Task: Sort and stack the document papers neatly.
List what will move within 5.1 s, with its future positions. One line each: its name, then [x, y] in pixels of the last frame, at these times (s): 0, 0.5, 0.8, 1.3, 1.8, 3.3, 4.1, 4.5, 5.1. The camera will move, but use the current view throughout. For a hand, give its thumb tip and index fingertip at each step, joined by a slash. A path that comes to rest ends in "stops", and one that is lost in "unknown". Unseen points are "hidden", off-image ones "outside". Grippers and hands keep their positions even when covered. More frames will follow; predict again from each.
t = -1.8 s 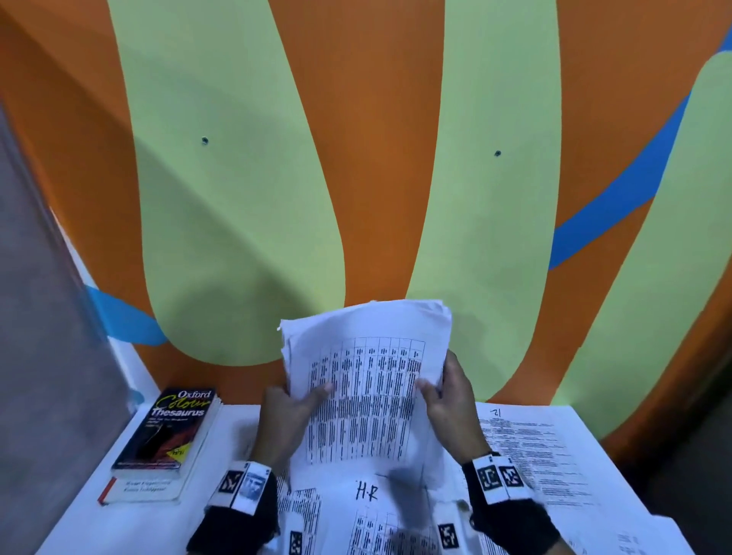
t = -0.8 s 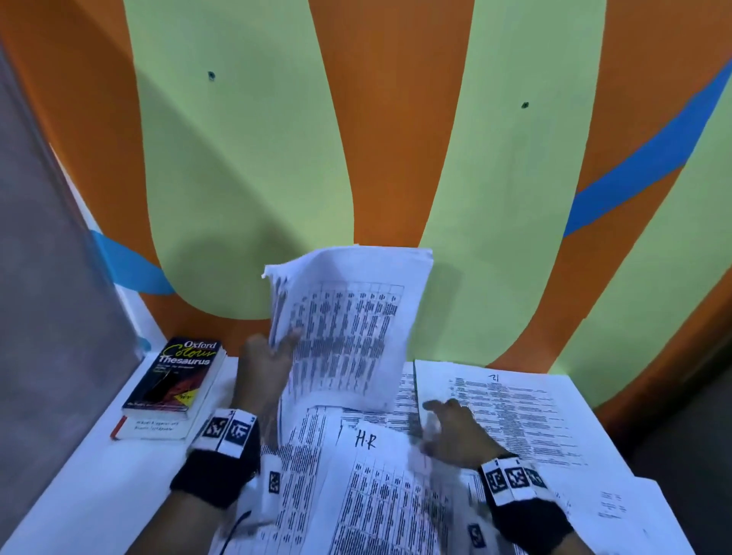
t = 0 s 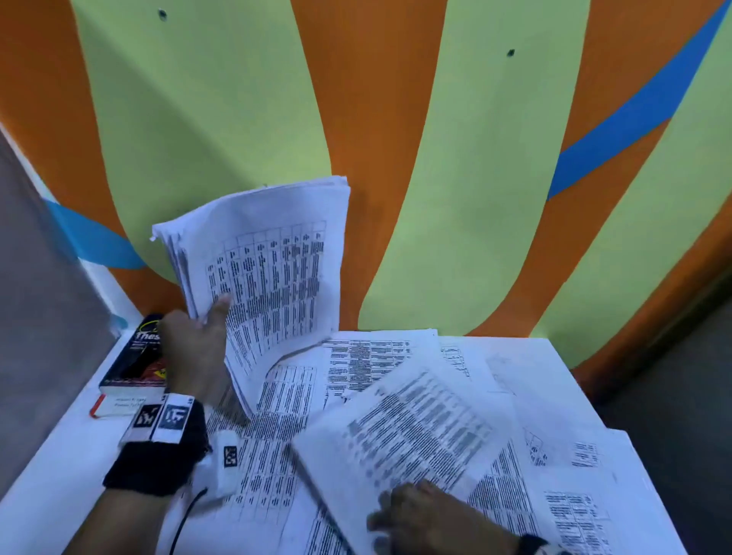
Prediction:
thick stack of printed papers: [265, 286] [265, 286] [277, 288] [249, 275] [117, 246] [227, 276] [311, 339] [382, 311] [386, 335]
printed sheet marked 12: [406, 441] [378, 472] [360, 467] [434, 411] [255, 415] [427, 372] [417, 345] [417, 282] hidden
printed sheet with table: [265, 446] [265, 446] [265, 446] [265, 446] [265, 446] [312, 435] hidden hidden hidden
left hand: [230, 290]/[218, 311] [242, 290]/[232, 316] [250, 294]/[236, 329] [219, 283]/[211, 304] [80, 266]/[83, 299] [198, 281]/[177, 323] [326, 324]/[340, 317] [337, 315]/[329, 304] [346, 316]/[327, 342]
right hand: [387, 521]/[383, 541] [406, 458]/[449, 438] [381, 476]/[429, 408] [452, 414]/[485, 417] [292, 398]/[311, 396] [422, 368]/[453, 362] [446, 324]/[451, 317] [449, 287]/[474, 257] [435, 317]/[454, 297]

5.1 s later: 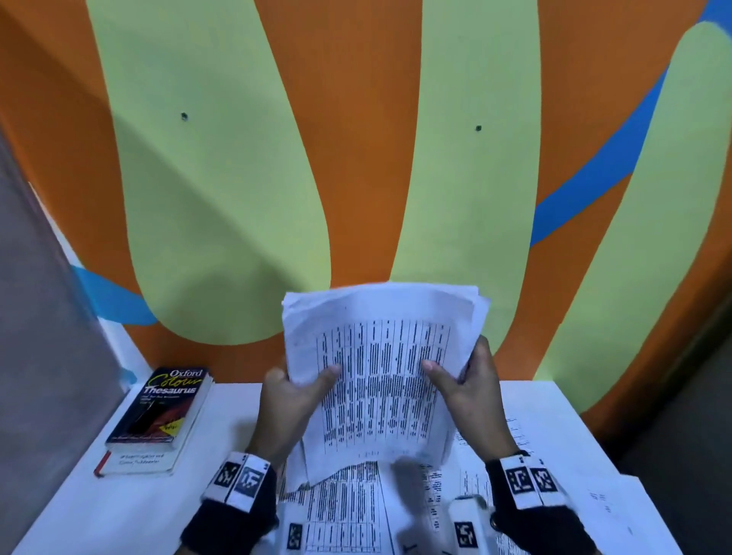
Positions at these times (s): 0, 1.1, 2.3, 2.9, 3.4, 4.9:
thick stack of printed papers: [381, 383] [379, 388] [364, 353] [321, 344] [286, 341] [342, 351]
printed sheet marked d: hidden hidden outside [473, 498] [448, 497] outside
left hand: [341, 367]/[324, 392] [345, 370]/[308, 392] [322, 354]/[307, 394] [284, 334]/[268, 369] [259, 338]/[248, 345] [318, 349]/[302, 382]
right hand: [428, 364]/[445, 344] [429, 366]/[440, 352] [507, 488]/[508, 474] [533, 471]/[539, 416] [461, 444]/[452, 423] outside/[514, 525]

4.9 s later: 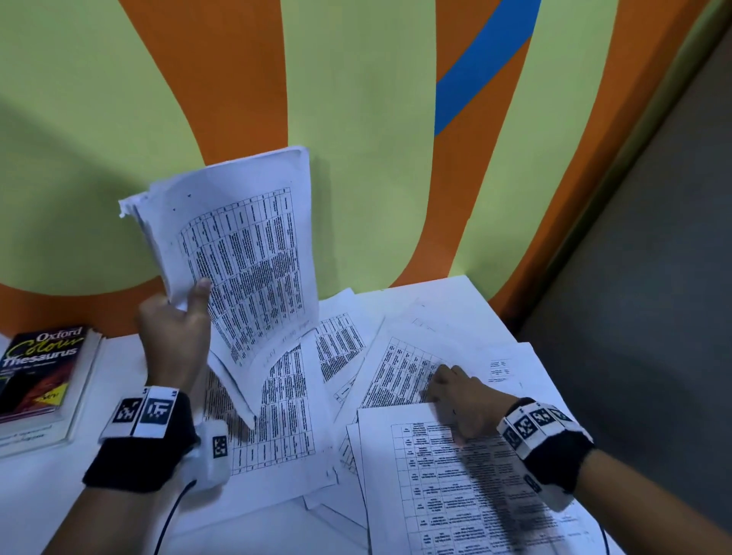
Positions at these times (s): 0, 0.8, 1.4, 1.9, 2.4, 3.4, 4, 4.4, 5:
thick stack of printed papers: [238, 275] [239, 291] [239, 289] [221, 285] [192, 297] [213, 323] [267, 269] [257, 286] [256, 295]
printed sheet marked d: [469, 492] [464, 501] [464, 507] [434, 468] [414, 455] [281, 311] [305, 263] [263, 283] hidden
left hand: [207, 276]/[195, 315] [208, 294]/[189, 338] [209, 297]/[195, 340] [184, 295]/[172, 344] [149, 302]/[147, 331] [213, 312]/[220, 304] [247, 316]/[173, 232] [172, 256]/[172, 259] [208, 286]/[188, 277]
right hand: [460, 443]/[432, 400] [450, 465]/[425, 411] [454, 459]/[423, 410] [401, 390]/[385, 390] [380, 397]/[368, 399] [320, 267]/[321, 254] [331, 242]/[346, 250] [313, 265]/[319, 245] [315, 234]/[321, 174]

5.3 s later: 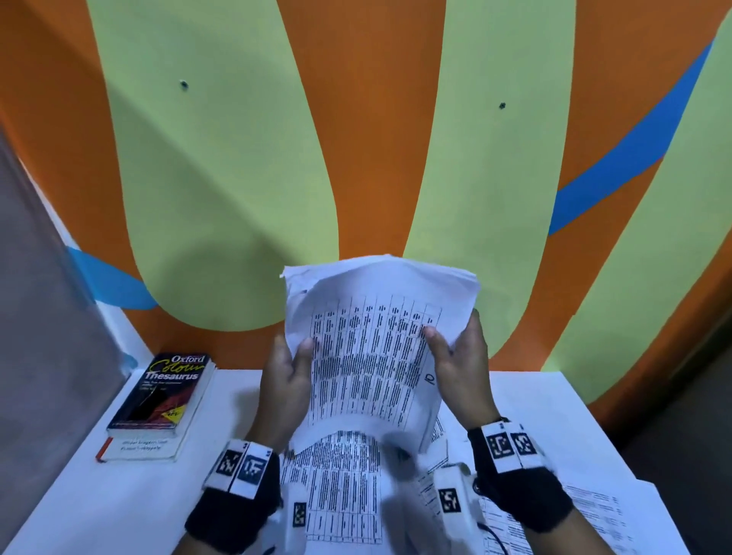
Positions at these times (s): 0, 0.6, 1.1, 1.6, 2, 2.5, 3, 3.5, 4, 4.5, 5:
thick stack of printed papers: [372, 357] [351, 369] [291, 328] [254, 313] [271, 316] [305, 329] [285, 323] [273, 326] [258, 334] [247, 335] [239, 343]
printed sheets with table: [337, 486] [337, 486] [325, 468] [375, 453] [547, 541] outside [499, 536] [476, 538] [425, 450] [402, 475] [435, 409]
printed sheet marked HR: [416, 420] [416, 420] [416, 420] [416, 420] [416, 420] [416, 420] [416, 420] [416, 420] [416, 420] [367, 540] [413, 485]
left hand: [310, 340]/[308, 330] [323, 362]/[302, 365] [262, 326]/[255, 340] [223, 314]/[201, 309] [242, 315]/[227, 321] [278, 331]/[267, 331] [262, 325]/[250, 327] [251, 328]/[239, 334] [234, 330]/[221, 344] [215, 337]/[199, 338] [204, 346]/[185, 341]
right hand: [425, 327]/[441, 302] [402, 364]/[421, 335] [348, 454]/[394, 414] [409, 410]/[423, 402] [550, 466]/[566, 465] [525, 481]/[509, 463] [465, 471]/[441, 464] [459, 466]/[432, 455] [447, 405]/[458, 398] [434, 433]/[451, 417] [460, 362]/[475, 358]

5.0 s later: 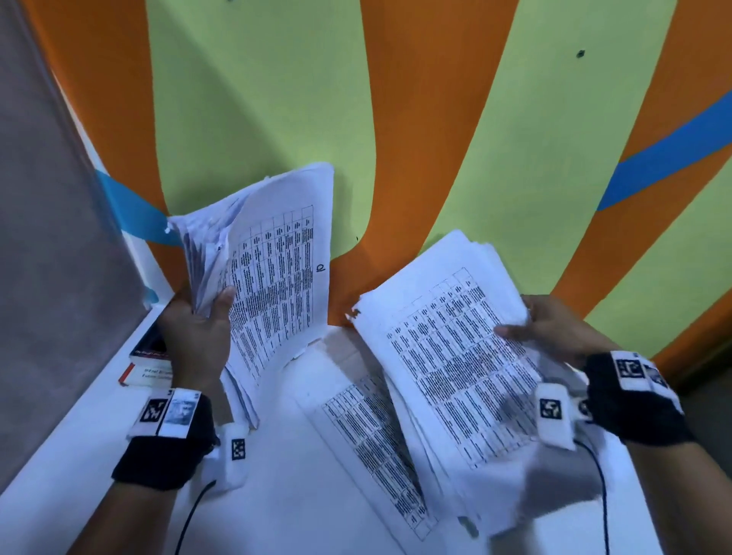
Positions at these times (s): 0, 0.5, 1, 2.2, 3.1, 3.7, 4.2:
thick stack of printed papers: [265, 286] [275, 290] [272, 292] [358, 347] [397, 331] [397, 329] [400, 321]
printed sheets with table: [457, 372] [404, 454] [389, 439] [406, 346] hidden hidden hidden
printed sheet with dense table: [372, 449] [319, 413] [335, 463] hidden hidden hidden hidden
left hand: [232, 284]/[213, 277] [240, 292]/[227, 283] [243, 290]/[229, 284] [343, 331]/[358, 326] [359, 307]/[330, 284] [366, 319]/[336, 296] [368, 290]/[332, 308]
right hand: [488, 331]/[501, 328] [428, 411]/[436, 400] [428, 395]/[437, 390] [445, 331]/[447, 317] [447, 317]/[463, 289] [458, 270]/[471, 220] [453, 296]/[467, 266]

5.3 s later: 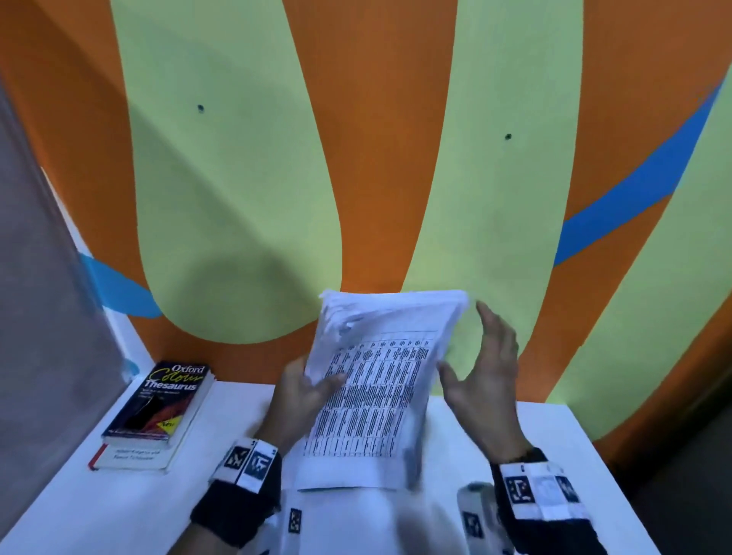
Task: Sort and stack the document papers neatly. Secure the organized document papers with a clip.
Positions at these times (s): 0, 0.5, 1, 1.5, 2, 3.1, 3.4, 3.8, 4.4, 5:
thick stack of printed papers: [372, 391] [376, 386] [370, 417] [371, 419] [371, 436] [365, 424] [367, 422] [376, 378] [378, 391] [377, 396]
left hand: [350, 372]/[335, 372] [294, 376]/[248, 337] [291, 389]/[271, 366] [290, 396]/[276, 378] [278, 347]/[273, 363] [289, 394]/[262, 372] [286, 386]/[245, 353] [331, 350]/[329, 353] [336, 360]/[328, 352] [326, 354]/[313, 335]
right hand: [440, 361]/[475, 306] [462, 345]/[469, 333] [455, 419]/[466, 397] [460, 426]/[473, 391] [461, 427]/[470, 420] [448, 424]/[462, 400] [456, 382]/[459, 383] [439, 318]/[490, 259] [430, 371]/[442, 349] [437, 363]/[443, 361]

